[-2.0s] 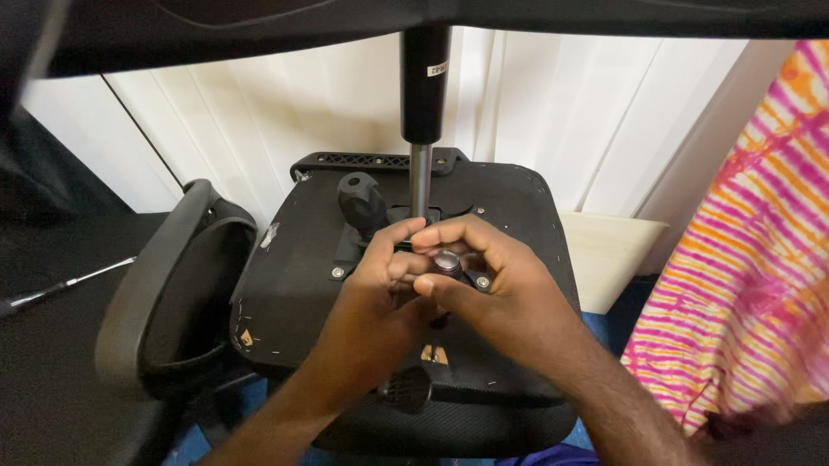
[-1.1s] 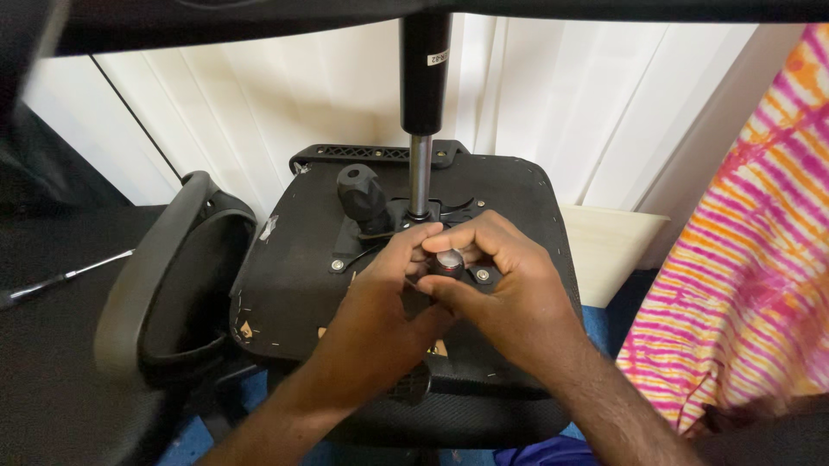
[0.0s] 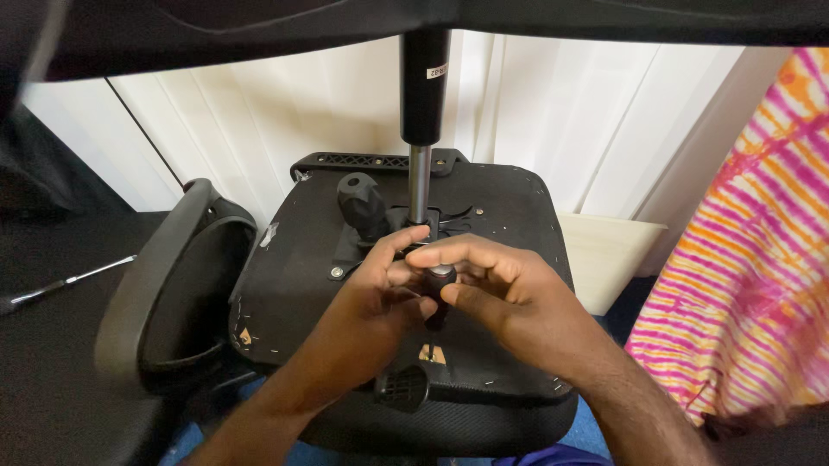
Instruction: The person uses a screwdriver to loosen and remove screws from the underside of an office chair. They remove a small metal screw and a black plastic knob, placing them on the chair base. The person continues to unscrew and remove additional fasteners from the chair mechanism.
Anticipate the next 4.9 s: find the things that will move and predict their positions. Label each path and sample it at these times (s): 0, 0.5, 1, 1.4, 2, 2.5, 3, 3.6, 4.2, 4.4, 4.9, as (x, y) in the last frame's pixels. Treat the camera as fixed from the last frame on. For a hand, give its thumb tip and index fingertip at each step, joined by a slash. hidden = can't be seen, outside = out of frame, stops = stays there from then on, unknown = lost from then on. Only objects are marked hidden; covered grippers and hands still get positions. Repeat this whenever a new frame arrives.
black-handled screwdriver with silver cap: (438, 287) (438, 274) (441, 271) (434, 284) (444, 273) (444, 270) (442, 288) (444, 278) (443, 273) (443, 278) (441, 284)
left hand: (429, 309)/(426, 235) (447, 309)/(420, 220) (446, 293)/(418, 220) (430, 305)/(423, 230) (458, 313)/(423, 221) (442, 299)/(419, 215) (434, 297)/(417, 217) (452, 313)/(421, 212) (448, 298)/(418, 215) (443, 300)/(423, 214) (430, 294)/(437, 232)
right hand: (444, 297)/(415, 262) (417, 292)/(426, 250) (414, 293)/(437, 251) (440, 293)/(406, 264) (423, 290)/(425, 253) (416, 284)/(432, 258) (447, 294)/(414, 258) (428, 301)/(423, 260) (424, 291)/(433, 247) (440, 292)/(424, 253) (442, 296)/(417, 263)

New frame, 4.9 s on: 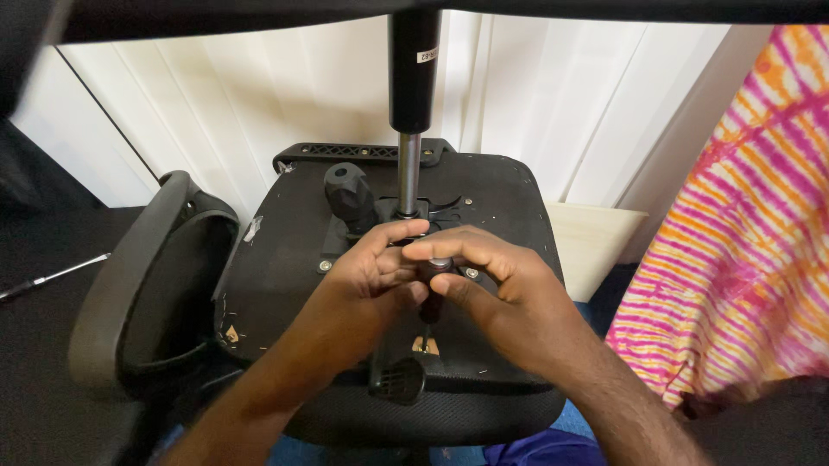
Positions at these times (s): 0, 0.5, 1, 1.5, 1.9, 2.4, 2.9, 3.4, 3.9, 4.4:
black-handled screwdriver with silver cap: (435, 277) (443, 267) (448, 267) (445, 266) (436, 276) (444, 260) (443, 254) (438, 276) (434, 277) (442, 263)
left hand: (425, 287)/(430, 224) (446, 313)/(445, 252) (445, 306)/(445, 228) (432, 295)/(432, 216) (427, 290)/(439, 220) (454, 304)/(431, 213) (450, 288)/(424, 206) (433, 288)/(427, 212) (420, 296)/(440, 240) (439, 308)/(443, 244)
right hand: (437, 289)/(411, 255) (419, 286)/(425, 249) (410, 279)/(456, 261) (436, 278)/(420, 234) (444, 278)/(417, 248) (421, 280)/(436, 245) (431, 261)/(438, 240) (442, 279)/(412, 244) (441, 281)/(415, 249) (424, 280)/(428, 237)

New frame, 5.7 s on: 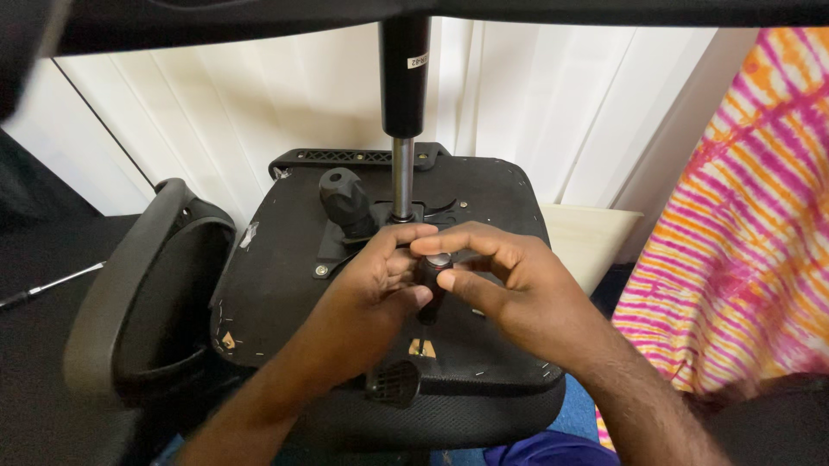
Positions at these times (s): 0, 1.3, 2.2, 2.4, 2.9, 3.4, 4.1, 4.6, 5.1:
black-handled screwdriver with silver cap: (431, 278) (437, 265) (435, 267) (439, 266) (432, 263) (427, 279) (440, 263) (433, 257) (434, 270)
left hand: (425, 295)/(433, 237) (439, 299)/(428, 230) (447, 319)/(443, 238) (447, 303)/(430, 226) (438, 289)/(419, 222) (420, 289)/(422, 225) (435, 310)/(427, 227) (435, 290)/(421, 218) (434, 299)/(433, 231)
right hand: (441, 280)/(417, 249) (430, 279)/(428, 235) (417, 289)/(425, 250) (408, 283)/(435, 249) (419, 280)/(422, 247) (439, 277)/(415, 245) (418, 275)/(438, 242) (423, 272)/(428, 242) (434, 281)/(415, 245)

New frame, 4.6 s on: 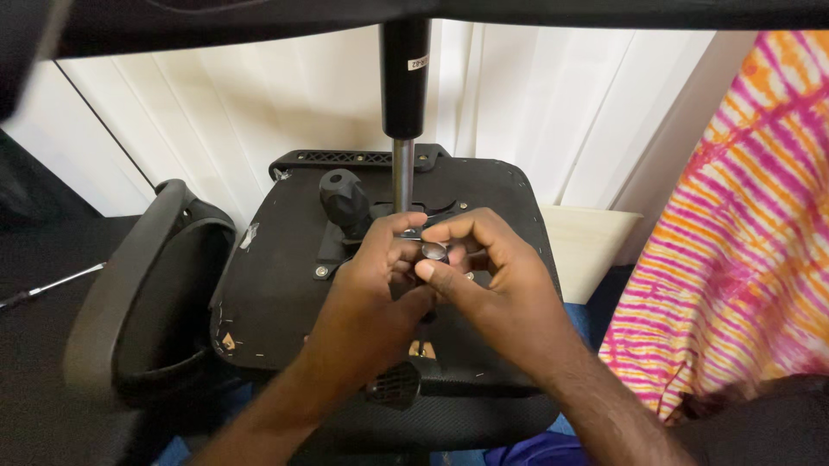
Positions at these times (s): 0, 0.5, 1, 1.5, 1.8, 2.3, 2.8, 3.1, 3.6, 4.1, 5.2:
black-handled screwdriver with silver cap: (434, 259) (435, 271) (434, 268) (429, 266) (423, 274) (435, 264) (435, 263) (432, 258) (428, 269) stops
left hand: (436, 291)/(422, 219) (434, 301)/(433, 233) (439, 297)/(422, 215) (430, 288)/(415, 216) (432, 293)/(419, 213) (435, 300)/(433, 234) (436, 292)/(423, 220) (429, 287)/(422, 220) (414, 285)/(416, 217) (429, 298)/(419, 226) (439, 304)/(427, 224)
right hand: (423, 273)/(429, 244) (434, 283)/(415, 247) (406, 288)/(424, 247) (405, 282)/(420, 243) (434, 285)/(414, 247) (427, 278)/(427, 245) (406, 279)/(441, 245) (425, 269)/(423, 237) (427, 280)/(418, 241) (400, 282)/(426, 247) (415, 284)/(423, 244)

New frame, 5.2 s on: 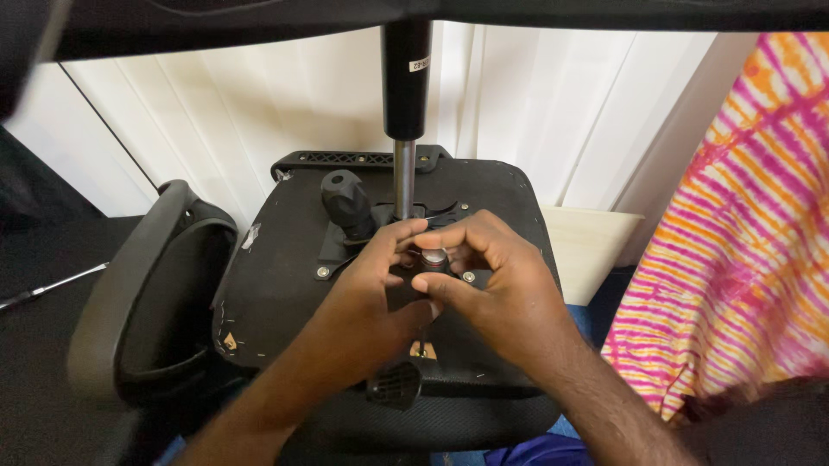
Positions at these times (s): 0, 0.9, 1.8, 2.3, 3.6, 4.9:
left hand: (441, 306)/(429, 225) (429, 287)/(420, 219) (444, 303)/(427, 224) (434, 289)/(423, 222) (433, 290)/(424, 275) (442, 316)/(425, 255)

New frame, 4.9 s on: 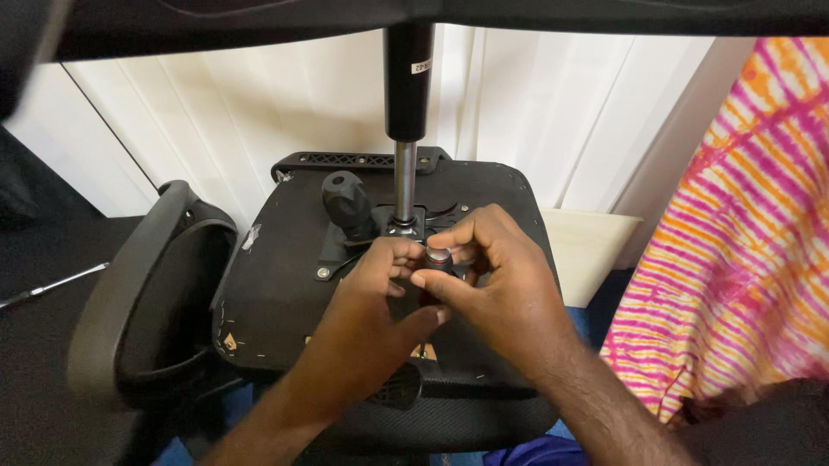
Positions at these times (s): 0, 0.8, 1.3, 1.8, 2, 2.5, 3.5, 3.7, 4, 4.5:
left hand: (443, 315)/(426, 254) (425, 295)/(420, 253) (425, 297)/(434, 261) (445, 298)/(440, 238) (443, 293)/(433, 238) (426, 298)/(426, 242) (447, 299)/(437, 232) (441, 291)/(431, 230) (426, 287)/(428, 222) (421, 307)/(428, 233)
right hand: (419, 281)/(438, 251) (433, 295)/(410, 249) (429, 290)/(424, 247) (408, 289)/(435, 254) (416, 284)/(444, 260) (439, 289)/(411, 255) (415, 290)/(449, 263) (424, 285)/(436, 244) (442, 290)/(418, 250) (425, 293)/(421, 249)

